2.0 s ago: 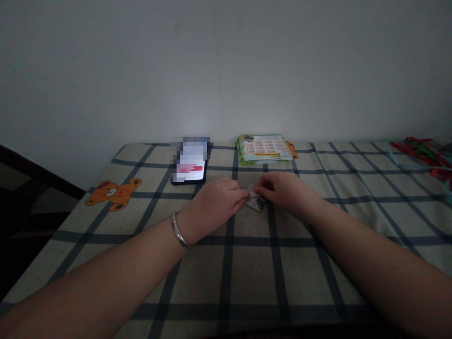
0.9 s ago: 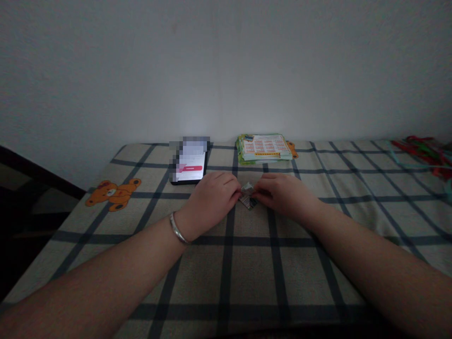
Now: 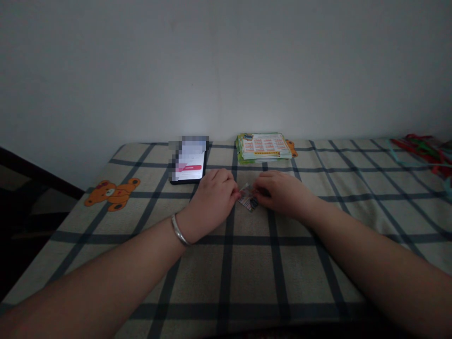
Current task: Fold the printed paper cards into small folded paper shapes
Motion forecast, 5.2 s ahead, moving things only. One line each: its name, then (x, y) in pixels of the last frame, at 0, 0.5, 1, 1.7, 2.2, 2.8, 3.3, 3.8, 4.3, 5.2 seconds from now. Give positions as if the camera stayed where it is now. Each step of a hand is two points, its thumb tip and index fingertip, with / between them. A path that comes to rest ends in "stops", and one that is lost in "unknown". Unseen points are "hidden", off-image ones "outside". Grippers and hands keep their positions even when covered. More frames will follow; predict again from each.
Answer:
small folded printed paper: (248, 198) (252, 197) (254, 197) (257, 196) (258, 196) (258, 196) (259, 195) (252, 196) stops
left hand: (238, 193)/(235, 194) (240, 196)/(240, 197) (244, 202)/(245, 202) (242, 205)/(252, 206) (244, 203)/(254, 198) (246, 207)/(253, 201) (246, 207)/(253, 200) (241, 202)/(248, 194) (243, 203)/(249, 197) (240, 205)/(253, 195)

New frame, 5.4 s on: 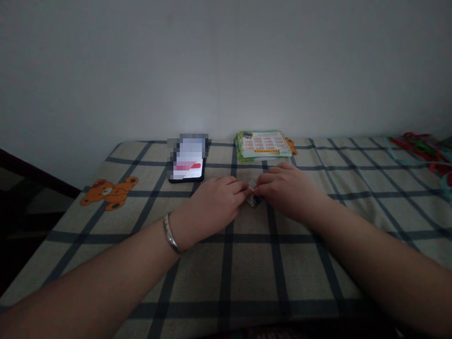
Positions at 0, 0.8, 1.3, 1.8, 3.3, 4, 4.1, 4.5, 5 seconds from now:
small folded printed paper: (253, 195) (253, 193) (253, 193) (253, 193) (251, 198) (251, 183) (250, 183) (249, 188) (250, 194)
left hand: (239, 205)/(251, 194) (233, 202)/(246, 195) (228, 202)/(244, 196) (235, 203)/(243, 196) (245, 200)/(257, 189) (244, 189)/(243, 189) (244, 191)/(242, 192) (241, 196)/(240, 198) (238, 194)/(242, 192)
right hand: (263, 193)/(259, 197) (271, 192)/(267, 197) (278, 194)/(268, 200) (272, 196)/(271, 198) (259, 192)/(260, 192) (260, 188)/(261, 191) (259, 188)/(260, 192) (256, 197)/(254, 192) (258, 201)/(246, 183)

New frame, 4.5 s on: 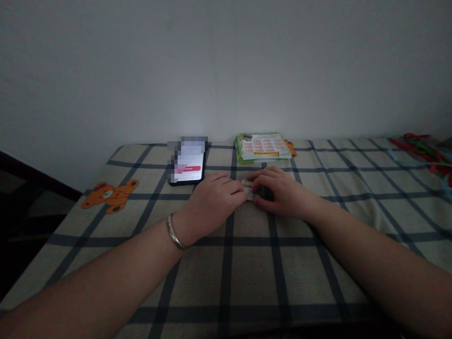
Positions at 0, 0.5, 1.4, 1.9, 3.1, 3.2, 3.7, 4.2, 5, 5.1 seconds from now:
left hand: (241, 199)/(240, 201) (238, 197)/(242, 194) (246, 205)/(244, 198) (241, 200)/(245, 194) (237, 196)/(235, 196) (239, 197)/(237, 197) (237, 197)/(235, 198) (238, 195)/(234, 196) stops
right hand: (256, 200)/(254, 195) (258, 203)/(246, 185) (255, 198)/(258, 189) (263, 199)/(259, 191) (257, 200)/(259, 199) (256, 202)/(258, 198) (257, 197)/(260, 198) (256, 194)/(259, 197) (253, 190)/(262, 196) (252, 189)/(263, 196)

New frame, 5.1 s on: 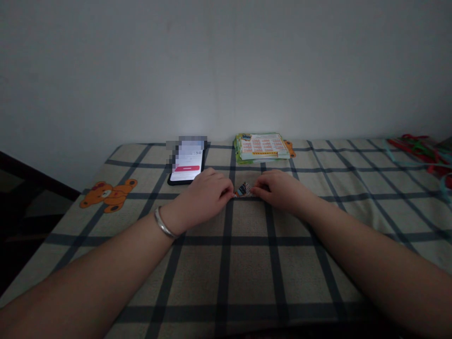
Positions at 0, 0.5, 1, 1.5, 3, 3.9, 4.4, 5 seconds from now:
left hand: (233, 194)/(229, 196) (229, 196)/(230, 198) (235, 196)/(232, 197) (239, 193)/(233, 196) (242, 196)/(243, 197) (237, 203)/(240, 201) (232, 200)/(236, 199) (227, 201)/(233, 202)
right hand: (251, 189)/(261, 196) (252, 193)/(263, 197) (252, 194)/(263, 196) (250, 190)/(261, 196) (255, 196)/(254, 198) (257, 200)/(257, 202) (264, 199)/(262, 202) (267, 199)/(264, 203)

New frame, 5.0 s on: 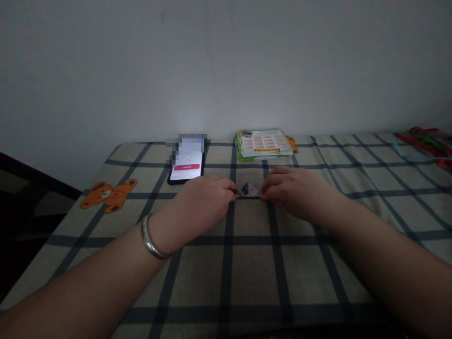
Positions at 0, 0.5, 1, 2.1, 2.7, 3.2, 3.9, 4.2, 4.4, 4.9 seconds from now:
left hand: (228, 200)/(234, 201) (231, 200)/(235, 201) (236, 197)/(235, 197) (241, 189)/(244, 189) (241, 189)/(243, 188) (241, 187)/(244, 185) (243, 192)/(251, 182) (245, 196)/(249, 180) (244, 194)/(248, 181) (241, 195)/(250, 192)
right hand: (269, 198)/(266, 201) (271, 198)/(264, 201) (258, 197)/(256, 191) (261, 193)/(249, 190) (260, 193)/(248, 190) (259, 193)/(251, 192) (252, 190)/(251, 184) (250, 191)/(250, 183) (249, 192)/(250, 185) (253, 193)/(251, 192)

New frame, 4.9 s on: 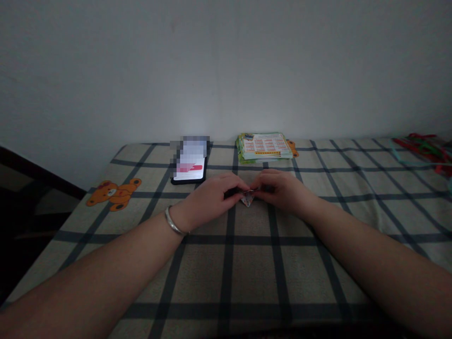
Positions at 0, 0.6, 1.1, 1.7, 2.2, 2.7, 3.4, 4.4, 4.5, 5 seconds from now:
left hand: (243, 195)/(251, 193) (243, 200)/(249, 200) (241, 202)/(246, 205) (246, 203)/(243, 189) (245, 196)/(243, 189) (245, 195)/(244, 196) (249, 194)/(246, 192) (245, 194)/(243, 196) (244, 193)/(244, 193) (245, 196)/(244, 202)
right hand: (254, 194)/(252, 193) (254, 199)/(251, 199) (252, 202)/(250, 201) (249, 202)/(250, 191) (247, 205)/(249, 195) (250, 197)/(257, 198) (254, 194)/(254, 198) (255, 194)/(252, 194) (255, 194)/(253, 193) (256, 198)/(255, 199)

